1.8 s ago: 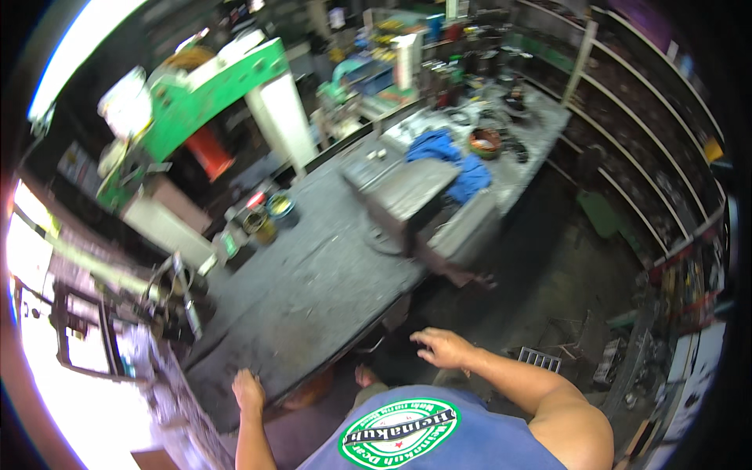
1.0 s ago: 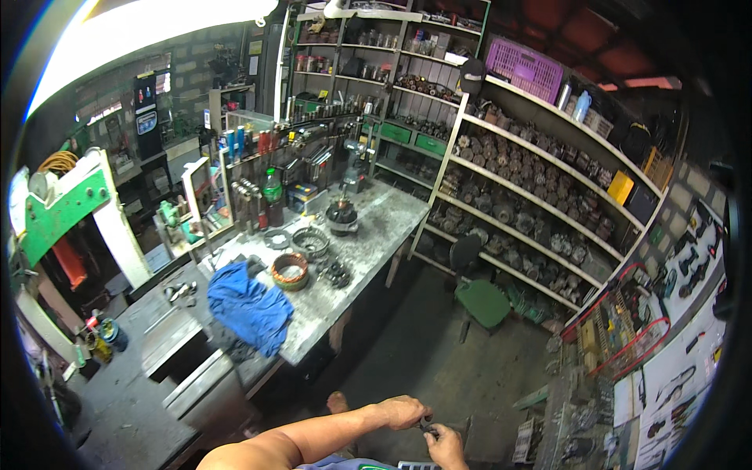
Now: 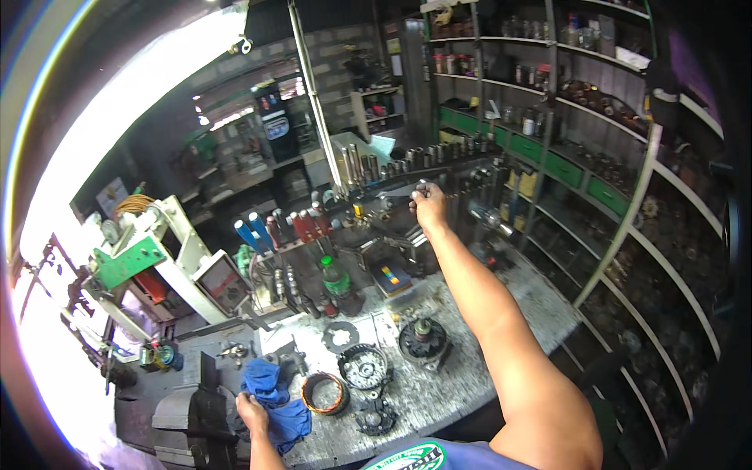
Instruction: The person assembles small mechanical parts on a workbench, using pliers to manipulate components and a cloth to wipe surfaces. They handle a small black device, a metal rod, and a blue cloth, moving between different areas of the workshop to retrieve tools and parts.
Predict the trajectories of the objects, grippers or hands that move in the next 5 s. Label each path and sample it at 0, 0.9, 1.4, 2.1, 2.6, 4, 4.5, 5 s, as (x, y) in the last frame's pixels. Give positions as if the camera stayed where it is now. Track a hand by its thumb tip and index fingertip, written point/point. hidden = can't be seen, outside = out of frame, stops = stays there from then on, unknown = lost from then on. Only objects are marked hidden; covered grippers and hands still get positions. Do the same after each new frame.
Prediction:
blue cloth: (275, 405) (271, 405) (271, 408) (190, 421) (231, 389) (503, 308) (509, 312) (509, 312)
short metal rod tool: (422, 192) (405, 177) hidden hidden hidden hidden hidden hidden
left hand: (252, 397)/(247, 394) (244, 419)/(246, 418) (241, 388)/(241, 385) (198, 446)/(203, 405) (266, 418)/(227, 393) (361, 444)/(354, 442) (349, 440)/(342, 432) (348, 431)/(343, 424)
right hand: (413, 192)/(415, 187) (397, 181)/(405, 168) (310, 392)/(311, 366) (200, 460)/(181, 408) (223, 399)/(212, 411) (502, 336)/(507, 310) (436, 388)/(437, 383) (432, 367)/(439, 317)

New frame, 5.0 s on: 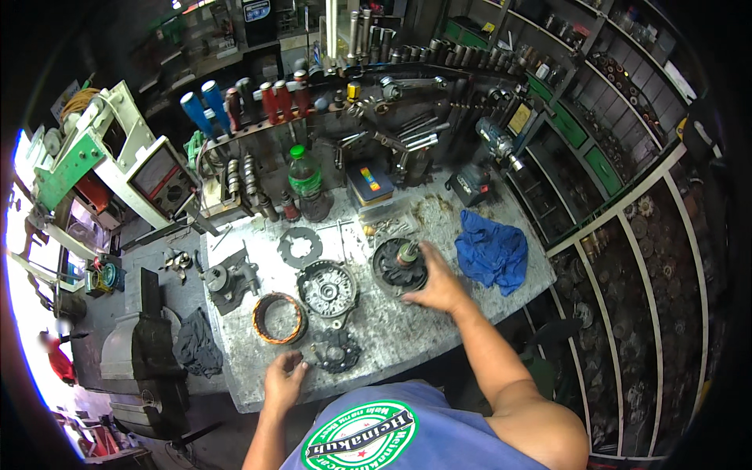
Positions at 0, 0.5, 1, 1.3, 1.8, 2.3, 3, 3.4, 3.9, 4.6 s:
alternator rotor in housing with shaft: (401, 264) (418, 257) (467, 240) stops
left hand: (305, 364)/(299, 354) (314, 379)/(301, 369) (319, 367)/(309, 355) (314, 362)/(303, 347) (323, 349)/(305, 334) (337, 353)/(322, 354) (341, 358)/(323, 354) (348, 361)/(326, 353) (349, 359)/(328, 346) (351, 361)/(328, 346)
right hand: (405, 297)/(420, 241) (407, 277)/(423, 243) (457, 251)/(489, 223) (387, 248)/(385, 242) (375, 229)/(376, 229) (391, 309)/(385, 304) (350, 352)/(349, 339) (348, 353)/(348, 344) (359, 351)/(357, 344) (359, 351)/(357, 343)

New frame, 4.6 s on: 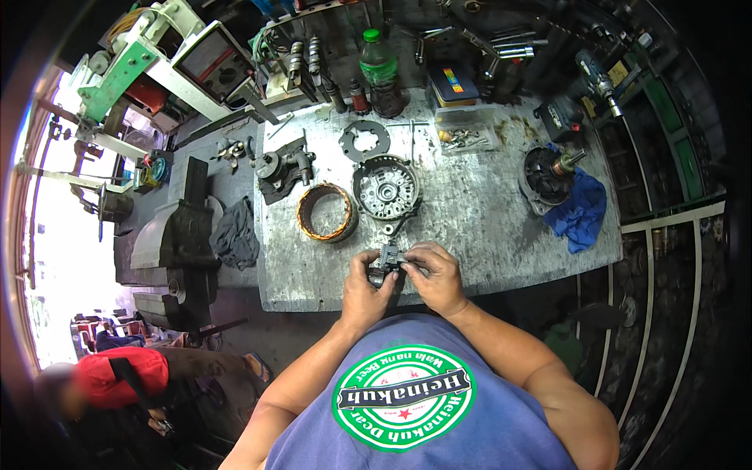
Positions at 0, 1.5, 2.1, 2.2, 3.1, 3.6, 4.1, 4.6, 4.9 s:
black alternator rectifier and brush assembly: (387, 264) (384, 271) (366, 270) (366, 269) (380, 264) (385, 272) stops
left hand: (393, 275)/(373, 252) (389, 282)/(382, 257) (374, 282)/(359, 257) (376, 281)/(361, 256) (357, 254)/(367, 246) (363, 259)/(373, 254) stops
right hand: (405, 265)/(405, 256) (398, 278)/(392, 267) (376, 278)/(367, 245) (377, 277)/(367, 244) (381, 283)/(383, 234) (386, 291)/(390, 241) stops

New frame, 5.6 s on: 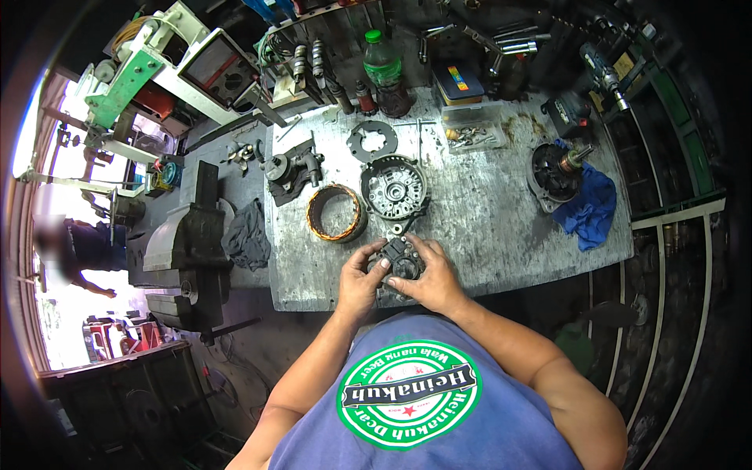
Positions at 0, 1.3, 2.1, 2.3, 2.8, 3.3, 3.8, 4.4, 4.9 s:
right hand: (391, 282)/(410, 235) (397, 284)/(409, 239) (399, 263)/(393, 249) (398, 264)/(394, 249) (397, 265)/(392, 248) (396, 242)/(397, 235) (406, 250)/(404, 241) (411, 255)/(405, 248) (409, 250)/(405, 240)

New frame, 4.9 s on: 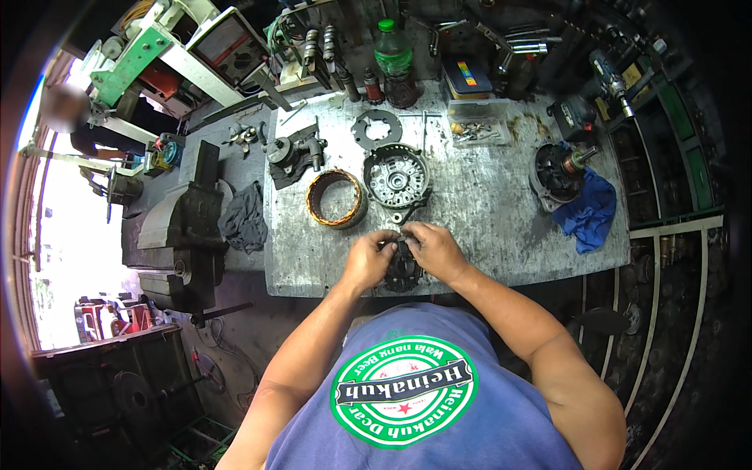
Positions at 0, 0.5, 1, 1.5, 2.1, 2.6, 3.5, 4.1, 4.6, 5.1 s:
black alternator rectifier and brush assembly: (401, 267) (397, 265) (393, 264) (389, 267) (388, 262) (391, 262) (387, 265) stops
left hand: (394, 245)/(395, 235) (391, 243)/(392, 234) (384, 243)/(385, 237) (380, 251)/(382, 238) (380, 251)/(382, 236) (381, 251)/(382, 239) (382, 257)/(386, 238) (386, 243)/(380, 246) stops
right hand: (408, 240)/(404, 230) (402, 237)/(401, 229) (388, 241)/(387, 227) (388, 266)/(392, 236) stops

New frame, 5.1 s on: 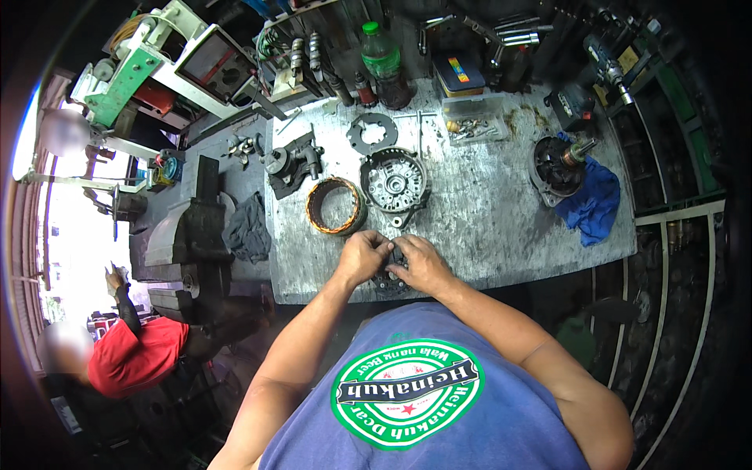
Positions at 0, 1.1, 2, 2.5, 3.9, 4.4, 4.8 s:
left hand: (389, 244)/(385, 247) (389, 261)/(381, 244) (371, 252)/(369, 237) (362, 257)/(362, 251) (358, 275)/(345, 255) (360, 274)/(358, 263) (374, 276)/(366, 260)
right hand: (388, 270)/(395, 241) (398, 272)/(405, 225) (394, 273)/(399, 231) (396, 283)/(394, 238) (434, 250)/(442, 224) (423, 262)/(421, 233) (413, 265)/(413, 236)

